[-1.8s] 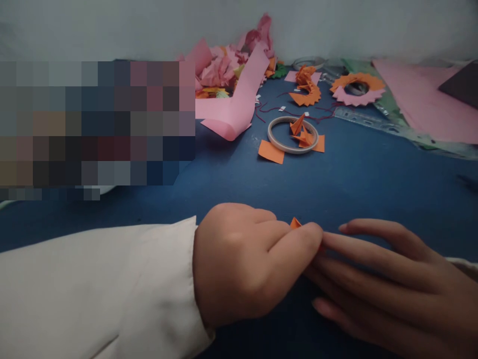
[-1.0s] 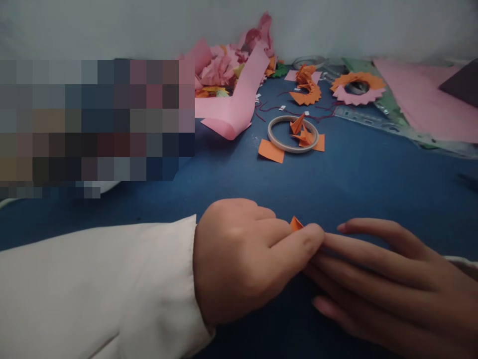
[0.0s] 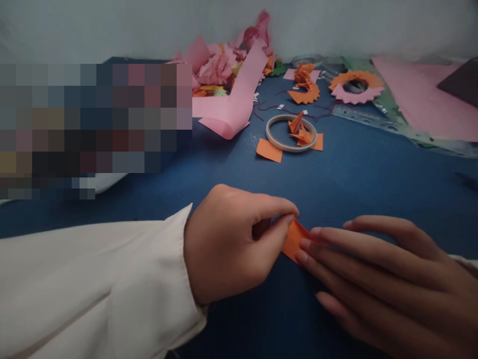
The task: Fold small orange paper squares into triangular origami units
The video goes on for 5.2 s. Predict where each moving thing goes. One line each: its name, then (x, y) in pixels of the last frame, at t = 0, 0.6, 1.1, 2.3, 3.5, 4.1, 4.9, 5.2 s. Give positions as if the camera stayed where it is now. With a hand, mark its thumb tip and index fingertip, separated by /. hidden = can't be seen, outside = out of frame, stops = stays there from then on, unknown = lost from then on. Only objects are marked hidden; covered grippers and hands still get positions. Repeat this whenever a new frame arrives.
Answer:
small folded orange paper: (296, 240) (303, 241) (303, 241) (305, 242) (301, 240) (301, 240) (296, 243) (297, 245)
left hand: (286, 220)/(301, 226) (291, 243)/(273, 265) (288, 242)/(278, 265) (297, 249)/(277, 275) (275, 252)/(291, 230) (279, 254)/(291, 241) (279, 259)/(282, 253) (275, 263)/(283, 252)
right hand: (322, 289)/(301, 274) (329, 280)/(308, 267) (325, 277)/(310, 274) (327, 256)/(305, 247) (325, 256)/(300, 242) (324, 258)/(296, 230) (321, 260)/(293, 240) (322, 262)/(290, 237)

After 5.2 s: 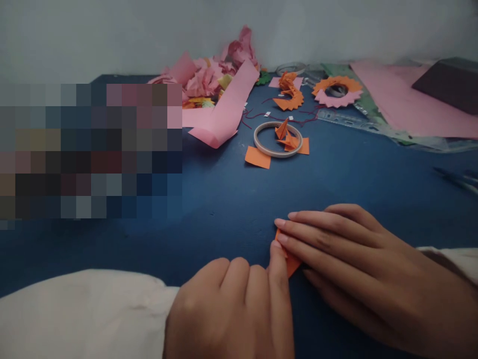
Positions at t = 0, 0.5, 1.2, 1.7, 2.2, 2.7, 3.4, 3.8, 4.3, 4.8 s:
small folded orange paper: (288, 252) (290, 256) (295, 244) (296, 244) (295, 246) (294, 245) (279, 240) (281, 240) (283, 247) (281, 246)
left hand: (267, 273)/(276, 260) (261, 262)/(275, 244) (269, 260)/(282, 241) (265, 261)/(284, 232) (266, 266)/(283, 242) (270, 256)/(281, 236) (263, 260)/(258, 297) (272, 251)/(263, 281) (275, 258)/(278, 227) (267, 264)/(279, 231)
right hand: (313, 268)/(281, 244) (350, 275)/(302, 264) (341, 248)/(298, 234) (321, 245)/(296, 236) (317, 244)/(287, 226) (321, 245)/(286, 230) (321, 257)/(295, 246) (313, 259)/(293, 246) (311, 261)/(294, 251) (315, 259)/(296, 252)

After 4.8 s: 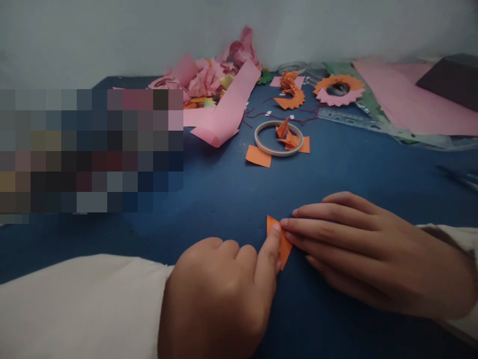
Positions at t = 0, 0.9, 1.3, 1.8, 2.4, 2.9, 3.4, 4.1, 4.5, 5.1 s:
left hand: (266, 259)/(278, 227) (260, 271)/(281, 251) (266, 288)/(280, 241) (256, 289)/(274, 254) (257, 280)/(274, 251) (257, 275)/(274, 247) (262, 259)/(281, 243) (251, 243)/(272, 233) (260, 262)/(272, 268) (271, 248)/(265, 248)
right hand: (313, 255)/(294, 248) (314, 259)/(290, 247) (314, 261)/(289, 246) (313, 259)/(289, 245) (314, 263)/(290, 249) (320, 275)/(283, 254) (317, 279)/(279, 257) (317, 275)/(279, 254) (318, 268)/(284, 250) (311, 273)/(280, 257)

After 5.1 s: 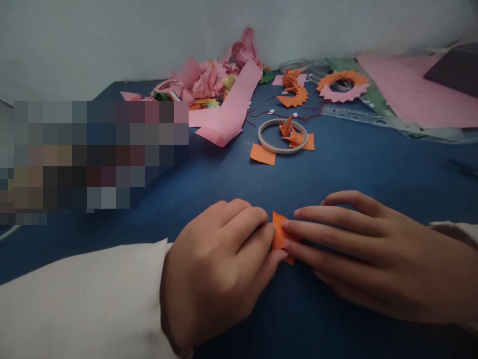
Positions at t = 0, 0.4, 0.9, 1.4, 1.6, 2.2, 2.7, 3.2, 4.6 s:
small folded orange paper: (284, 235) (307, 265) (309, 249) (310, 225) (307, 212) (301, 231) (296, 231) (300, 232) (300, 235)
left hand: (279, 243)/(273, 243) (288, 246)/(292, 253) (287, 239)/(296, 264) (291, 240)/(319, 233) (303, 254)/(323, 253) (284, 249)/(298, 234) (277, 260)/(300, 244) (277, 258)/(303, 247) (279, 254)/(300, 237)
right hand: (319, 267)/(287, 252) (324, 246)/(309, 229) (324, 237)/(325, 239) (318, 227)/(330, 247) (320, 228)/(333, 248) (315, 233)/(315, 233) (319, 253)/(305, 222) (313, 239)/(336, 246) (319, 256)/(308, 244)

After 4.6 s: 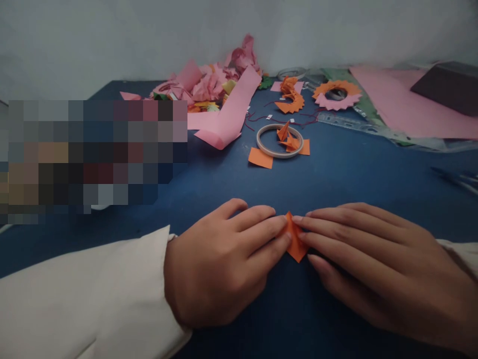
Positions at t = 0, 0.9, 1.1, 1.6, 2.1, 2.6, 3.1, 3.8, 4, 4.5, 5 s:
left hand: (275, 255)/(295, 239) (280, 256)/(293, 242) (278, 257)/(292, 243) (283, 258)/(293, 246) (286, 262)/(300, 249) (283, 257)/(295, 247) (280, 256)/(294, 244) stops
right hand: (312, 258)/(302, 246) (320, 257)/(298, 242) (322, 259)/(302, 246) (324, 265)/(301, 241) (326, 254)/(299, 239) (324, 253)/(296, 240) (321, 250)/(297, 239) (319, 249)/(298, 242) (318, 248)/(298, 241) (315, 248)/(294, 233) (315, 247)/(297, 231)

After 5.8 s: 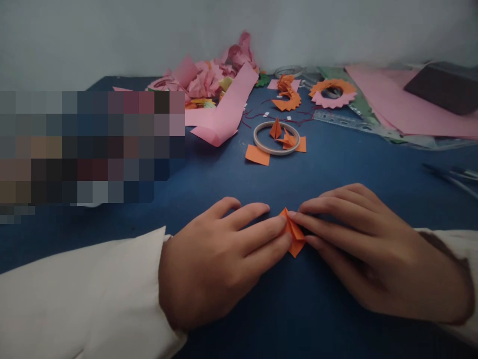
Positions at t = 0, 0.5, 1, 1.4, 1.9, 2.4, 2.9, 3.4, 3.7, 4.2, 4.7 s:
left hand: (275, 252)/(294, 240) (269, 252)/(293, 238) (265, 251)/(297, 234) (265, 250)/(294, 231) (267, 248)/(295, 235) (265, 251)/(295, 234) (270, 251)/(289, 233) (273, 255)/(292, 234) (277, 252)/(296, 238) (273, 249)/(294, 236) (273, 251)/(293, 237)
right hand: (316, 239)/(290, 221) (313, 240)/(291, 223) (309, 242)/(289, 223) (310, 250)/(292, 227) (315, 247)/(293, 227) (320, 253)/(307, 249) (319, 253)/(305, 249) (317, 256)/(312, 255) (317, 255)/(308, 250) (309, 248)/(288, 223) (308, 246)/(287, 221)

